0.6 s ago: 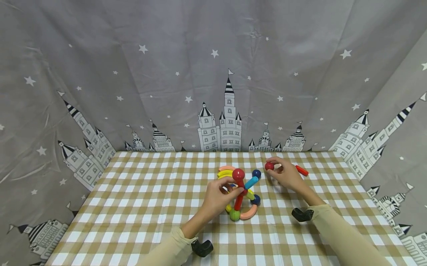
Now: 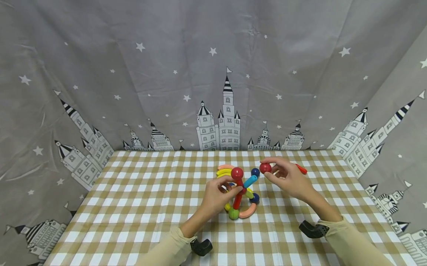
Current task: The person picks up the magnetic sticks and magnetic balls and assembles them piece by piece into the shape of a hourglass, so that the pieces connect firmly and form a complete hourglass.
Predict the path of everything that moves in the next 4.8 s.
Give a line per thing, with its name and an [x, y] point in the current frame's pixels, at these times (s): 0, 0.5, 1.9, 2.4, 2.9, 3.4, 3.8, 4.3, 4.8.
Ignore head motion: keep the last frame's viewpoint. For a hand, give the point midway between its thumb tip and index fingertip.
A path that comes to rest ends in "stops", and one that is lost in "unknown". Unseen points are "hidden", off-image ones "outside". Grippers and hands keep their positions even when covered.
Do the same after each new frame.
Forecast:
red magnetic ball: [266, 168] [259, 174] [258, 173] [262, 174] stops
left hand: [233, 184] [233, 184] [231, 183] [235, 184] [235, 184] [233, 183] [225, 180] [212, 176] [214, 177]
right hand: [254, 168] [249, 174] [239, 182] [242, 183] [240, 183] stops

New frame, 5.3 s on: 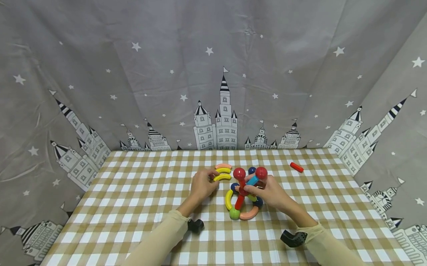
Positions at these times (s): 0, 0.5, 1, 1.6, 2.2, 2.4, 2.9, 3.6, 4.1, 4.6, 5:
yellow curved magnetic stick: [222, 177] [224, 180] [227, 180] [226, 169] [234, 157] [236, 157] [238, 158] [238, 162] [237, 163] [239, 167] [240, 168]
left hand: [211, 178] [215, 181] [219, 180] [223, 167] [229, 155] [231, 155] [232, 155] [231, 158] [231, 161] [233, 163] [233, 166]

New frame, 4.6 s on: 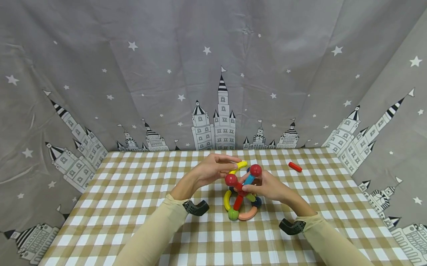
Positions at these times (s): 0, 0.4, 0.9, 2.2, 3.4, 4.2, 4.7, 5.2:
red magnetic ball: [256, 171] [256, 170] [255, 170] [247, 165] [238, 164] [233, 165] stops
yellow curved magnetic stick: [238, 167] [238, 169] [239, 170] [233, 171] [228, 173] [225, 175] stops
left hand: [231, 164] [231, 166] [232, 167] [225, 169] [219, 173] [217, 175] stops
right hand: [233, 185] [233, 185] [233, 184] [235, 185] [277, 167] [282, 162] [282, 166] [279, 165]

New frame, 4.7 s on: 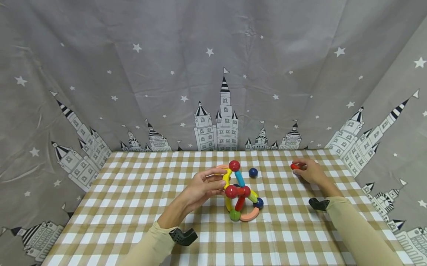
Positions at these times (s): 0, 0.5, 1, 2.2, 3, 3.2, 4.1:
short red magnetic stick: [296, 167] [294, 167] [278, 168] [249, 182] stops
right hand: [284, 167] [282, 166] [268, 167] [241, 181] [245, 179] [249, 174] [248, 171]

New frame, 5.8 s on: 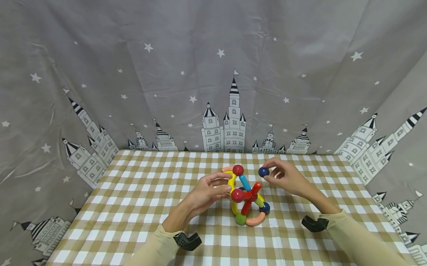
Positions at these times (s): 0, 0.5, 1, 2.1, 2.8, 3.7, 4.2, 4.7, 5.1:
red magnetic ball: [238, 170] [238, 170] [238, 170] [238, 170] [238, 170] [237, 170] [224, 169] [214, 168] [208, 168]
yellow curved magnetic stick: [231, 182] [231, 181] [230, 182] [230, 181] [230, 181] [229, 181] [217, 180] [207, 180] [201, 179]
short red magnetic stick: [256, 188] [256, 188] [256, 189] [252, 188] [252, 188] [250, 188] [237, 187] [228, 187] [221, 186]
dark blue magnetic ball: [264, 172] [266, 174] [261, 181] [255, 178] [255, 178] [252, 178] [238, 177] [228, 176] [220, 175]
multicolored magnetic hourglass assembly: [250, 199] [250, 199] [250, 199] [250, 199] [250, 199] [248, 199] [236, 198] [226, 198] [220, 197]
left hand: [224, 181] [223, 181] [223, 181] [223, 181] [223, 181] [222, 180] [210, 180] [200, 179] [193, 179]
right hand: [255, 173] [258, 176] [254, 182] [246, 179] [250, 190] [245, 200] [233, 199] [224, 198] [218, 197]

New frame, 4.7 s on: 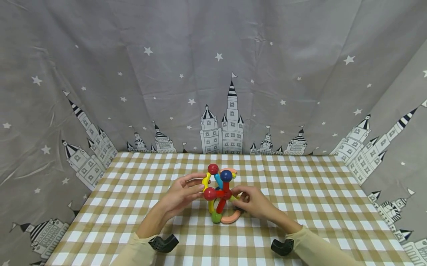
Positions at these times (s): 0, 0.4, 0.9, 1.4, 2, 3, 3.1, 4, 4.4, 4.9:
red magnetic ball: [213, 169] [207, 169] stops
yellow curved magnetic stick: [206, 180] [199, 180] stops
short red magnetic stick: [226, 187] [219, 187] stops
dark blue magnetic ball: [226, 176] [219, 175] stops
yellow curved magnetic stick: [234, 176] [234, 176] [234, 176] [234, 176] [229, 174] [239, 184] [241, 185] [241, 185] [244, 182] [246, 177]
left hand: [199, 180] [192, 180] stops
right hand: [222, 198] [217, 198] [215, 196] [224, 172] [223, 174] [234, 184] [236, 185] [233, 186] [235, 182] [234, 175]

